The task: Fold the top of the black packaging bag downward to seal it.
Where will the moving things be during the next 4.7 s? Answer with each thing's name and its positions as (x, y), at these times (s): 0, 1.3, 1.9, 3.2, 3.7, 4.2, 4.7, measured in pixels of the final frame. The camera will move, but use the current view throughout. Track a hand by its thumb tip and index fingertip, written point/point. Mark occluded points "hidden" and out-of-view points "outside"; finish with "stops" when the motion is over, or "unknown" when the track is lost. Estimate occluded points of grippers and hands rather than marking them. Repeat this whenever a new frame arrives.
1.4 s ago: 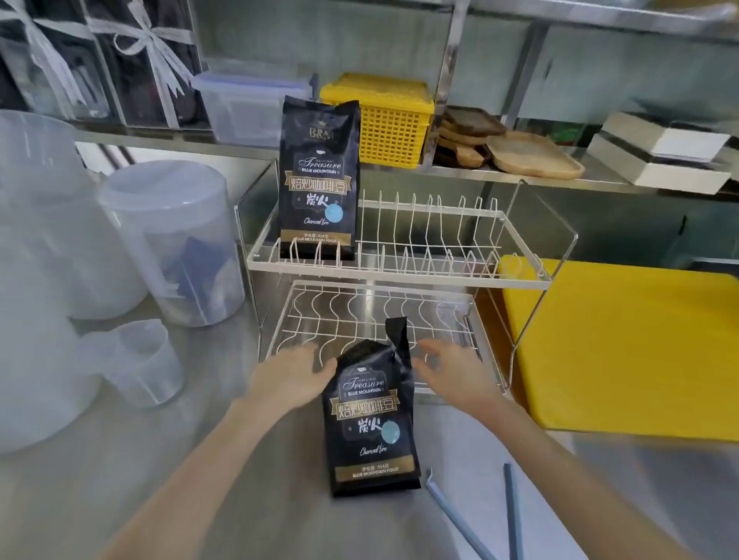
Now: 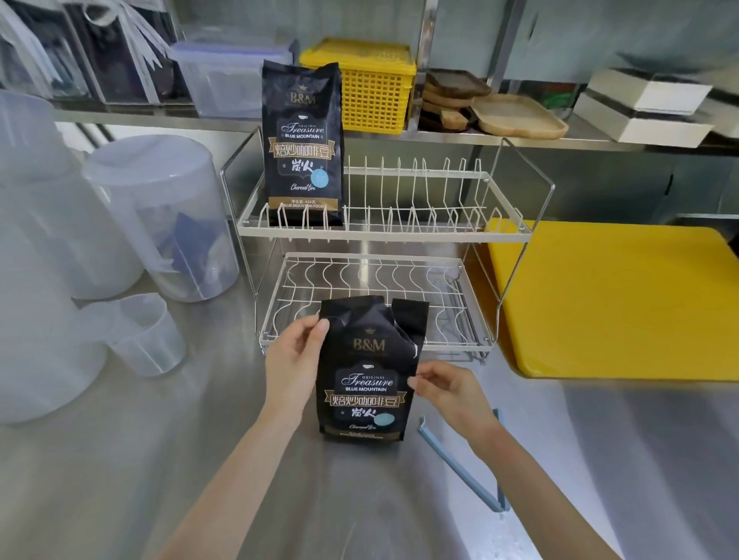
black coffee bean bag: (367, 375) (383, 413) (376, 414) (373, 416) (372, 419) (369, 441) (373, 447)
left hand: (323, 320)/(330, 321) (373, 380)/(367, 375) (366, 371)/(366, 385) (339, 381)/(347, 388) (342, 394)/(352, 383) (338, 399)/(337, 395) (372, 402)/(377, 399)
right hand: (408, 377)/(409, 377) (389, 325)/(375, 316) (407, 375)/(404, 365) (420, 384)/(427, 382) (410, 400)/(408, 372) (409, 401)/(403, 391) (416, 408)/(407, 396)

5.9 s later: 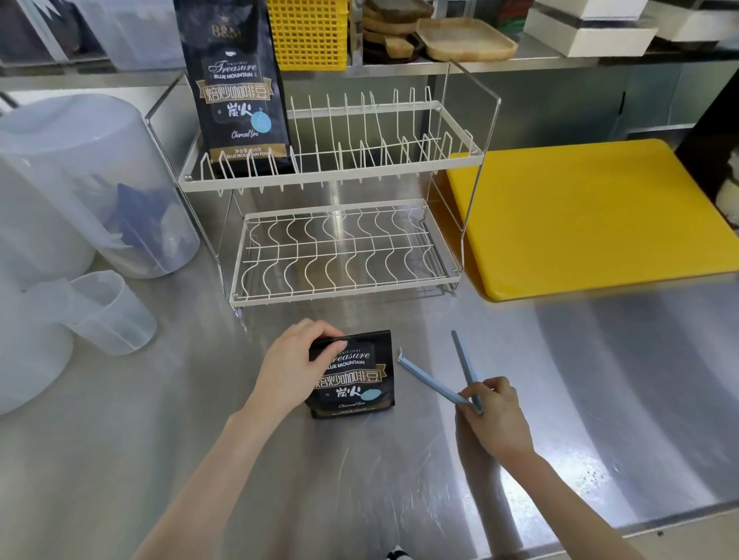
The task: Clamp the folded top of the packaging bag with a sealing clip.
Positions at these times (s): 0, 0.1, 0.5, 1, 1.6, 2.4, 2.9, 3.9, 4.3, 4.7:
light blue sealing clip: (454, 380) (452, 373) (434, 325) (381, 332) (349, 336) (337, 337) (332, 337) (315, 343) (307, 344) (307, 345)
left hand: (341, 341)/(342, 338) (341, 340)/(342, 338) (337, 343)/(340, 338) (324, 362)/(319, 343) (318, 366)/(314, 340) (315, 363)/(311, 343) (316, 358)/(310, 338) (302, 352)/(300, 336) (300, 357)/(299, 341) (297, 348)/(297, 348)
right hand: (463, 401)/(463, 396) (466, 396)/(465, 392) (459, 356)/(457, 353) (416, 346)/(410, 340) (390, 336)/(385, 322) (377, 337)/(371, 317) (375, 336)/(368, 324) (310, 357)/(304, 310) (306, 350)/(306, 336) (305, 348)/(308, 337)

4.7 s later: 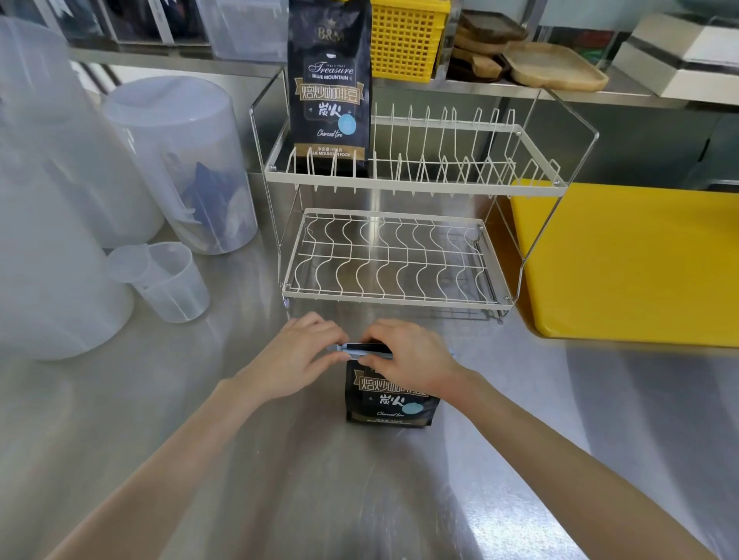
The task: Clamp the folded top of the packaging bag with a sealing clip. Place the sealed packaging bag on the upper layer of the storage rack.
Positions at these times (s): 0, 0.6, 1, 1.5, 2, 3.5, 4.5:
black coffee bean bag: (390, 391) (393, 388) (394, 381) (396, 379) (391, 382) (430, 198) (428, 74)
light blue sealing clip: (367, 350) (376, 348) (396, 343) (396, 336) (393, 339) (440, 132) (433, 11)
left hand: (356, 351)/(347, 349) (361, 357)/(357, 337) (362, 357)/(359, 332) (360, 340)/(365, 342) (366, 390)/(346, 364) (374, 242)/(362, 202) (392, 101)/(382, 89)
right hand: (358, 351)/(361, 341) (370, 357)/(363, 326) (437, 372)/(438, 348) (434, 367)/(428, 371) (432, 389)/(428, 375) (475, 233)/(490, 241) (468, 96)/(473, 100)

